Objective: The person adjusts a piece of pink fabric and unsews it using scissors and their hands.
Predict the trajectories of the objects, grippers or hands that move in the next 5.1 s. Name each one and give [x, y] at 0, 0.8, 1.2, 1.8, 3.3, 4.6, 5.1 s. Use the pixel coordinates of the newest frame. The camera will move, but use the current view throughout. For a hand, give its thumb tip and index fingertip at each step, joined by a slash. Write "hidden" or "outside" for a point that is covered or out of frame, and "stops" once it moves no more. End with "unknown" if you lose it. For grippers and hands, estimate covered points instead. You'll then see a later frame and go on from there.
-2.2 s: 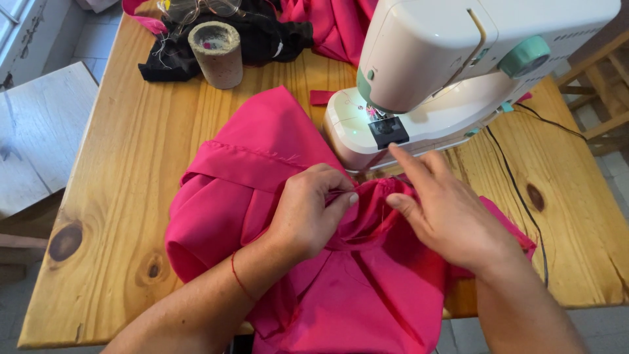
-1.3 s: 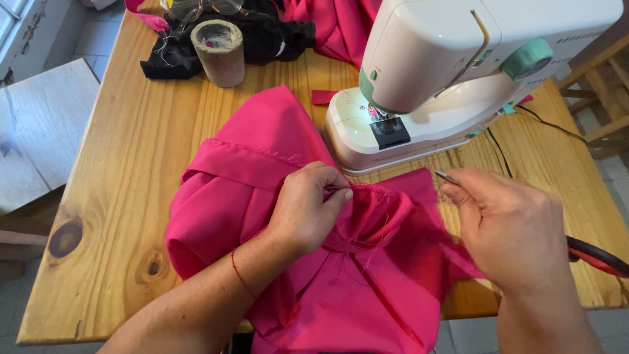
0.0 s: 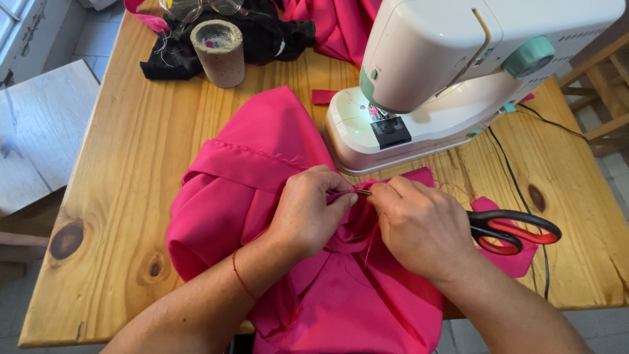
red and black scissors: [466, 220] [449, 200] [430, 204] [476, 217] [470, 211] [447, 202] [468, 216]
right hand: [380, 197]/[382, 204] [379, 183]/[383, 193] [364, 193]/[368, 202] [386, 202]/[383, 202] [381, 189]/[388, 175] [374, 184]/[378, 168] [377, 203]/[385, 207]

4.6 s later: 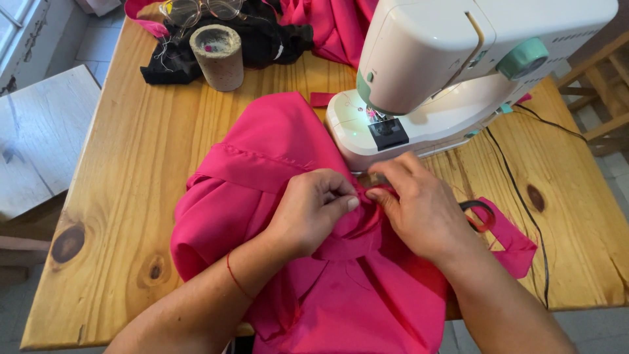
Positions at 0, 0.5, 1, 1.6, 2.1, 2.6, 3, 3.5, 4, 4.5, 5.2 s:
red and black scissors: [444, 202] [466, 216] [461, 216] [462, 219] [460, 209] [442, 202] [436, 204] [419, 232] [417, 232] [419, 224] [409, 235]
left hand: [351, 199]/[355, 197] [350, 199]/[347, 204] [351, 201]/[347, 206] [351, 202]/[347, 207] [351, 200]/[354, 199] [350, 199]/[353, 198] [348, 201]/[352, 202] [344, 193]/[336, 205] [332, 172]/[319, 196] [331, 196]/[336, 185] [334, 189]/[316, 203]
right hand: [372, 185]/[376, 169] [375, 203]/[382, 207] [374, 203]/[381, 205] [373, 203]/[382, 207] [375, 193]/[378, 181] [375, 188]/[373, 192] [365, 192]/[365, 196] [346, 232]/[344, 207] [345, 233]/[337, 206] [361, 216]/[363, 221] [338, 250]/[335, 228]

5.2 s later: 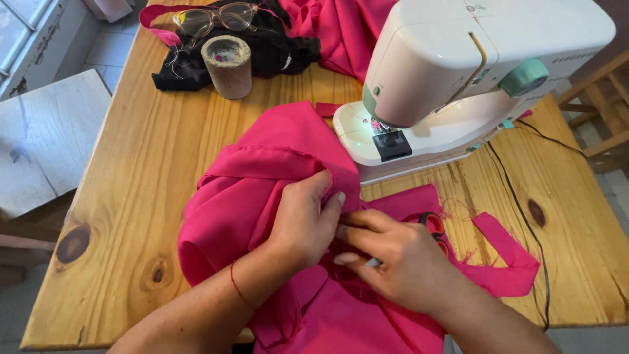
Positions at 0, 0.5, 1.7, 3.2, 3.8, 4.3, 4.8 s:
pink fabric garment: [316, 241] [329, 251] [318, 245] [323, 244] stops
red and black scissors: [413, 242] [414, 225] [419, 207] [428, 207] [438, 205] [430, 206] [456, 202]
left hand: [340, 195]/[322, 209] [344, 244]/[351, 246] [352, 213]/[362, 221] [355, 220]/[362, 221] [351, 215]/[363, 218] [354, 217]/[366, 220] [352, 213]/[361, 216]
right hand: [343, 255]/[341, 233] [370, 227]/[361, 217] [369, 210]/[361, 212] [364, 207]/[366, 210] [379, 202]/[378, 208] [375, 199]/[371, 211] [405, 184]/[409, 180]

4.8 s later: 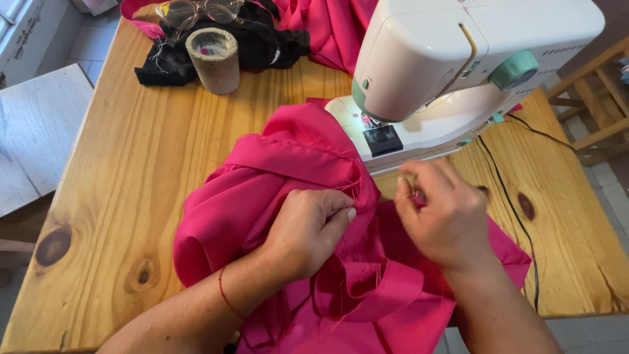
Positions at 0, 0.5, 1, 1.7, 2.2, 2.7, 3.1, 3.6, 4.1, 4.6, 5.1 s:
pink fabric garment: [319, 241] [319, 239] [320, 240] [320, 241] [318, 239] [319, 241] [322, 243] [329, 242] [335, 237] [329, 244] [334, 243]
red and black scissors: [452, 198] [466, 181] [490, 195] stops
left hand: [347, 210]/[356, 213] [347, 209]/[358, 211] [350, 209]/[364, 210] [358, 214]/[344, 234] [367, 215]/[344, 235] [361, 215]/[364, 210] [348, 202]/[352, 202] [321, 197]/[318, 187] [277, 188]/[260, 153] [356, 199]/[352, 201] [298, 183]/[299, 180]
right hand: [401, 180]/[405, 175] [411, 183]/[407, 174] [357, 212]/[359, 208] [378, 195]/[385, 202] [393, 198]/[398, 202] [386, 199]/[393, 203] [389, 199]/[396, 204] [429, 174]/[433, 180] [420, 169]/[425, 177] [403, 179]/[410, 188] [430, 166]/[433, 173]

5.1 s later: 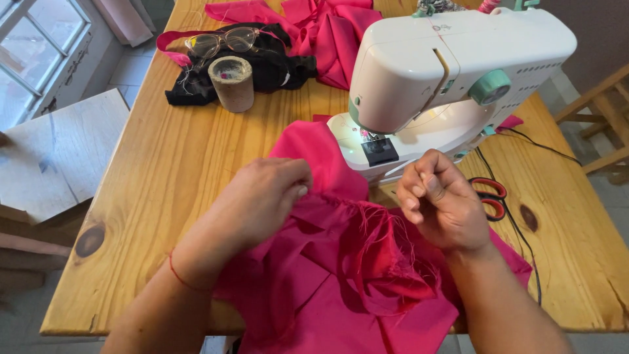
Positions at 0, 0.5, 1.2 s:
pink fabric garment: [336, 246] [338, 233] [335, 240]
left hand: [304, 190]/[305, 187] [262, 136]/[270, 137] [386, 212]/[375, 212]
right hand: [425, 175]/[429, 182] [434, 176]/[441, 183] [428, 188]/[425, 196]

